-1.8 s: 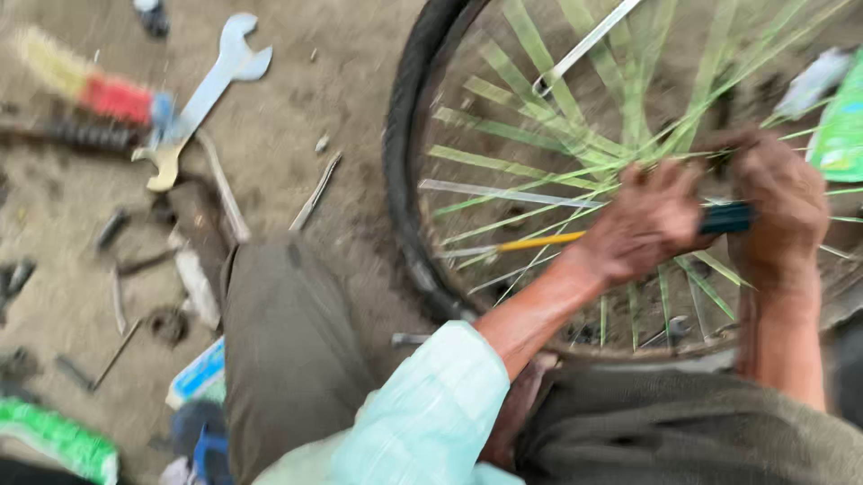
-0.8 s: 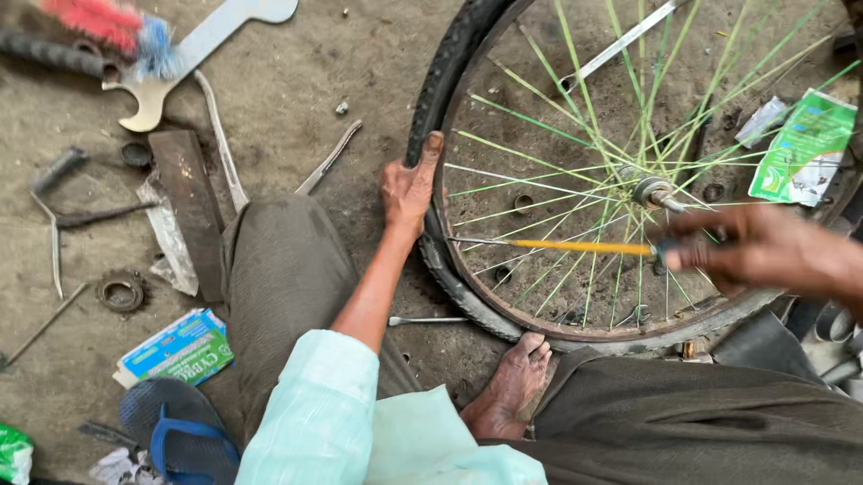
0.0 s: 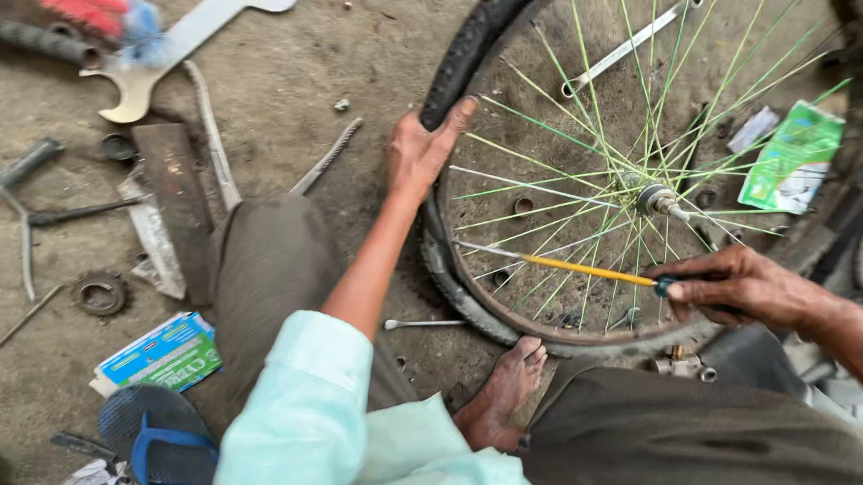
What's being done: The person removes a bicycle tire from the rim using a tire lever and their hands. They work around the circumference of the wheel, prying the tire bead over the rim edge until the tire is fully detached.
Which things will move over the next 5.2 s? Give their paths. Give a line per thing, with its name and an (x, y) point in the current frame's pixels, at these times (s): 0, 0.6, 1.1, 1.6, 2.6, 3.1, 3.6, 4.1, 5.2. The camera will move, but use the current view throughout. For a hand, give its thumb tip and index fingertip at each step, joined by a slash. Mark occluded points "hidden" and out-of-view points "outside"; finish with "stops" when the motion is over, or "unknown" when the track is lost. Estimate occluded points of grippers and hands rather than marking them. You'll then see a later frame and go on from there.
bicycle wheel with green spokes and black tire: (645, 162) (659, 169) (643, 181) (643, 176) (671, 189) (638, 199) (652, 206) (638, 233) (647, 209)
yellow screwdriver with teal handle: (593, 272) (587, 275) (567, 269) (559, 265) (610, 263) (608, 266) (635, 268) (623, 280) (636, 263)
hammer with wooden handle: (677, 372) (677, 372) (677, 372) (677, 372) (777, 440) (838, 362) (788, 339) (735, 329) (731, 363)
left hand: (466, 112)/(439, 138) (472, 112)/(421, 101) (692, 290)/(698, 255) (665, 288)/(677, 257) (671, 285)/(673, 261) (660, 288)/(667, 259) (657, 296)/(662, 264) (655, 288)/(649, 262) (676, 290)/(674, 248)
right hand: (664, 290)/(649, 277) (667, 259)/(660, 265) (819, 220)/(758, 186) outside (787, 419)/(770, 396) (831, 319)/(810, 297) (790, 330)/(784, 310) (756, 316)/(725, 309) (732, 347)/(724, 333)

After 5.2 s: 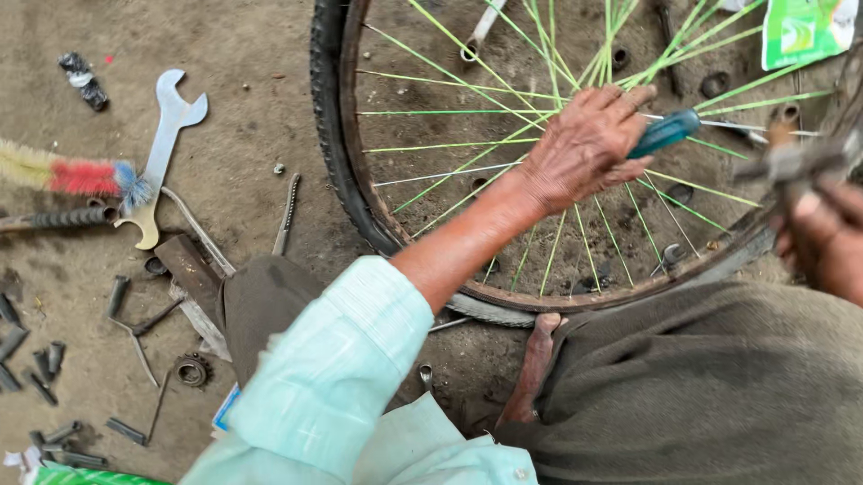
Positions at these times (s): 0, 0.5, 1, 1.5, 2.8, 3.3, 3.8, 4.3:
bicycle wheel with green spokes and black tire: (587, 88) (545, 68) (513, 61) (505, 74) (559, 17) (561, 21) (570, 4) (510, 50)
yellow screwdriver with teal handle: (614, 152) (543, 162) (573, 181) (489, 328) (449, 307) stops
hammer with wooden handle: (806, 222) (690, 211) (690, 211) (690, 211) (690, 211) (728, 177) (769, 251) (780, 443)
left hand: (661, 166)/(642, 117) (334, 144)/(336, 160) (313, 133)/(350, 165) (319, 135)/(356, 159) (366, 96)/(376, 105) (364, 87)/(363, 104) (354, 53)/(352, 80) (327, 57)/(334, 74)
right hand: (803, 201)/(797, 184) (634, 86)/(637, 67) (644, 143)/(640, 156) (525, 407)/(532, 358) (613, 221)/(681, 203) (662, 216)/(708, 218) (754, 269)/(726, 262) (569, 274)/(570, 213)

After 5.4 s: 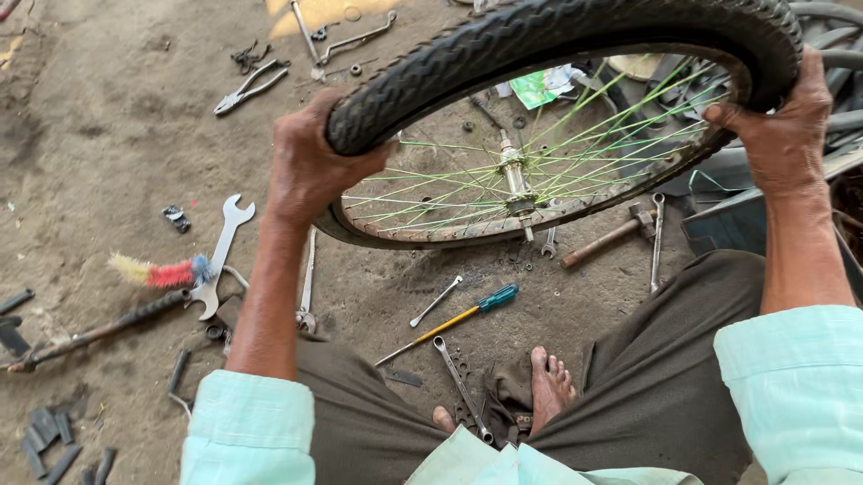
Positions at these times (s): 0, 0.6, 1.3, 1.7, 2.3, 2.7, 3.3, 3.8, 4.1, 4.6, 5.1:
bicycle wheel with green spokes and black tire: (539, 141) (507, 164) (507, 189) (502, 155) (465, 128) (509, 115) (547, 106) (534, 96) (545, 110) (515, 116) (508, 111)
left hand: (393, 145)/(362, 106) (335, 178)/(295, 167) (367, 208)/(320, 194) (367, 214)/(334, 202) (422, 143)/(376, 81) (441, 92)/(403, 71) (528, 33)/(489, 22) (519, 95)/(463, 59) (487, 125)/(464, 137) (425, 157)/(414, 170) (445, 143)/(404, 120)
right hand: (698, 117)/(756, 66) (678, 111)/(717, 74) (674, 136)/(697, 99) (612, 180)/(628, 169) (448, 219)/(442, 213) (427, 241)/(425, 225) (405, 246)/(428, 193) (415, 235)/(427, 192) (414, 241)/(429, 189) (442, 231)/(431, 207) (412, 219)/(408, 180)

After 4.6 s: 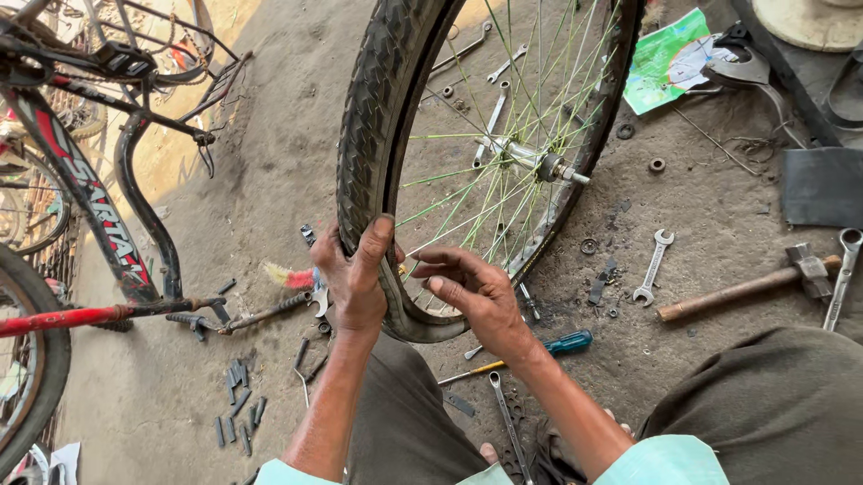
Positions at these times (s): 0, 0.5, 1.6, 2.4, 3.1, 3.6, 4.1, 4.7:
bicycle wheel with green spokes and black tire: (499, 148) (484, 147) (453, 157) (428, 170) (411, 194) (410, 190) (414, 195) (424, 204)
left hand: (384, 224)/(386, 229) (397, 211)/(357, 188) (369, 205)/(321, 190) (352, 214)/(298, 202) (357, 221)/(300, 200) (359, 229)/(300, 208) (359, 245)/(302, 217) (346, 224)/(299, 198)
right hand: (430, 285)/(422, 257) (400, 273)/(399, 227) (396, 253)/(374, 233) (373, 268)/(354, 251) (363, 293)/(356, 239) (370, 290)/(365, 260) (371, 297)/(370, 265) (422, 279)/(408, 253)

